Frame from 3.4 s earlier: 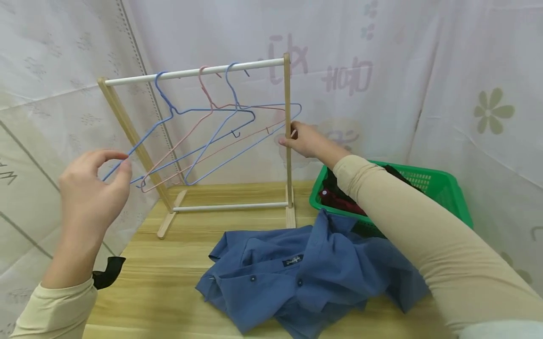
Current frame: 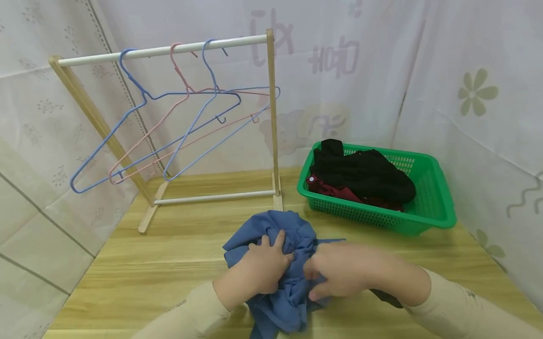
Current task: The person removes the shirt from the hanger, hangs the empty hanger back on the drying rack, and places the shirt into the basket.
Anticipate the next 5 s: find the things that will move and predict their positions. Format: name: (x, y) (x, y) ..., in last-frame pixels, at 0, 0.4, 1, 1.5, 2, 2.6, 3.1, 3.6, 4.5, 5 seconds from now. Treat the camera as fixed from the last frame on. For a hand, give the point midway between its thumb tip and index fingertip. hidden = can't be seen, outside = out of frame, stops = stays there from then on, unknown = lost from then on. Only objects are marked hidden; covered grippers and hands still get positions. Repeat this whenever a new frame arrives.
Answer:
blue button-up shirt: (284, 266) (310, 280) (305, 286) (305, 288) (303, 289) (301, 292) (301, 290) (315, 258) (379, 179) (378, 175)
left hand: (299, 269) (314, 288) (314, 311) (309, 289) (305, 284) (297, 302) (294, 288) (301, 252) (379, 191) (365, 200)

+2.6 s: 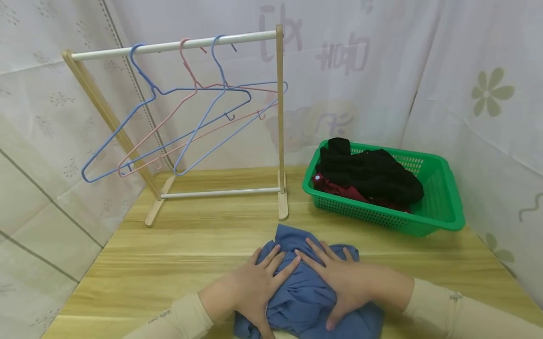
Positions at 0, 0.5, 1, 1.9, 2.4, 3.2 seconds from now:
blue button-up shirt: (304, 290) (303, 288) (318, 256) (386, 179) (385, 175) (392, 184)
left hand: (300, 299) (297, 285) (305, 250) (385, 191) (371, 200) (379, 182)
right hand: (317, 287) (323, 284) (344, 248) (405, 192) (386, 208) (402, 168)

